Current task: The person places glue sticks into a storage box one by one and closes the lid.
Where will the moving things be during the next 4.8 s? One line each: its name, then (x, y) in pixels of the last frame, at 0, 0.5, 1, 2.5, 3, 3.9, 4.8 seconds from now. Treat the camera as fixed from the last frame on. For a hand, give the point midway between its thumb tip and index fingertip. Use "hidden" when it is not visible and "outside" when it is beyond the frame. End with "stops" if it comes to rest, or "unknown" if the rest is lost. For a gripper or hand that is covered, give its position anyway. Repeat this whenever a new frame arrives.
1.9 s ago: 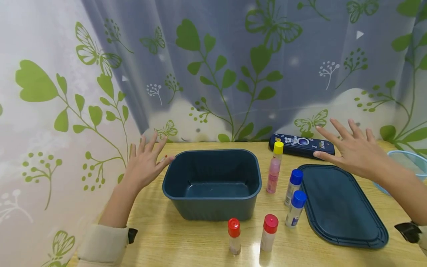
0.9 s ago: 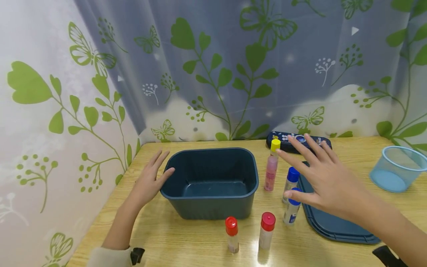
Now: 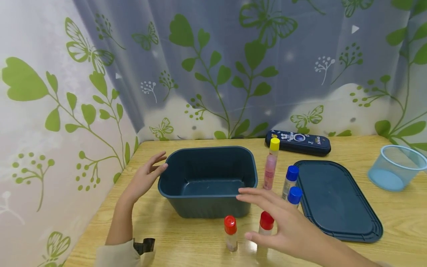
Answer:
clear glue stick with red cap: (231, 234) (231, 234) (231, 234) (227, 210) (217, 175) (195, 150) (192, 167)
right hand: (238, 209) (232, 210) (229, 213) (225, 190) (216, 154) (192, 133) (188, 154)

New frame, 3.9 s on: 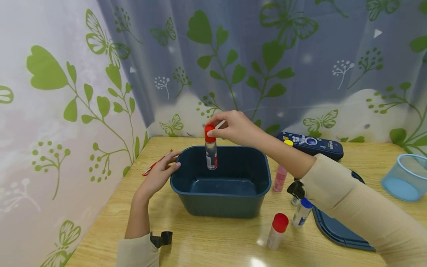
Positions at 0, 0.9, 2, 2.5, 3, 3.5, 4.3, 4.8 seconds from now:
clear glue stick with red cap: (211, 148) (205, 165) (202, 173) stops
right hand: (207, 131) (201, 152) (198, 159) (202, 149) (236, 143) (272, 186) (273, 214) (272, 216)

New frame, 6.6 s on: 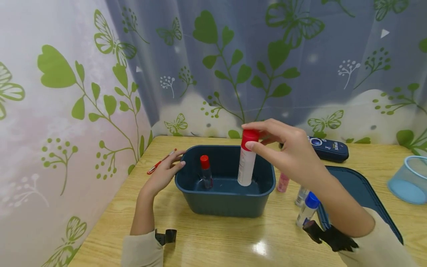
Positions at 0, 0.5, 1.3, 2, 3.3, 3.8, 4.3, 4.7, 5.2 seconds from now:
whitish glue stick with crimson cap: (248, 157) (233, 152) (226, 160) (227, 168) stops
right hand: (244, 138) (229, 134) (221, 144) (223, 154) (223, 154) (251, 143) (296, 161) (307, 186) (305, 191)

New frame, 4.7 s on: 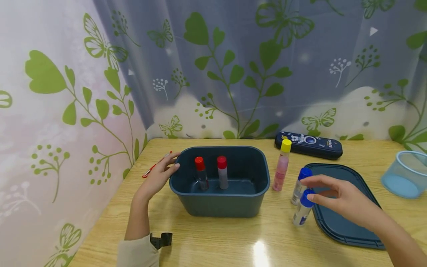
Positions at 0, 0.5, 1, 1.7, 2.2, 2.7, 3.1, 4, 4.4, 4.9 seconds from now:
blue-capped glue stick with blue label: (304, 208) (304, 208) (301, 205) (299, 166) (278, 144) (252, 140) (243, 152) (243, 167) (243, 169) (243, 171)
right hand: (299, 185) (299, 190) (297, 186) (299, 147) (277, 124) (250, 122) (239, 135) (238, 152) (238, 155) (237, 158)

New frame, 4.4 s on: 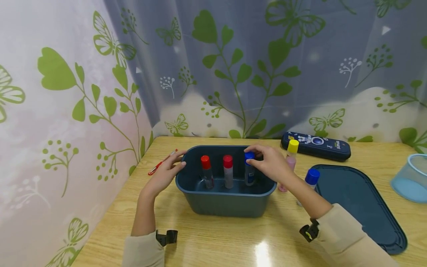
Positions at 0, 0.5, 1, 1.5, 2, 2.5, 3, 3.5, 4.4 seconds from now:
blue-capped glue stick with pale label: (310, 183) (310, 183) (310, 183) (310, 183) (310, 183) (310, 183) (310, 183) (309, 186) (302, 152)
right hand: (244, 155) (243, 157) (245, 156) (245, 154) (263, 143) (305, 154) (304, 171) (303, 170) (295, 133)

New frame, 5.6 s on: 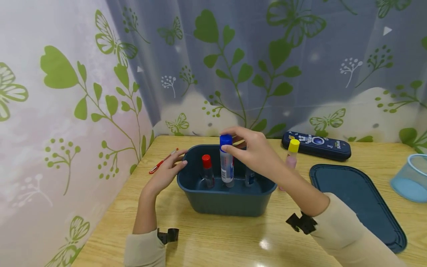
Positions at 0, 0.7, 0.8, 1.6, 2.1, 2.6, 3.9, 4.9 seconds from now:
blue-capped glue stick with pale label: (227, 159) (208, 168) (206, 170) (203, 180) (204, 182) stops
right hand: (221, 141) (201, 152) (199, 154) (199, 172) (199, 176) (198, 173) (272, 141) (285, 158)

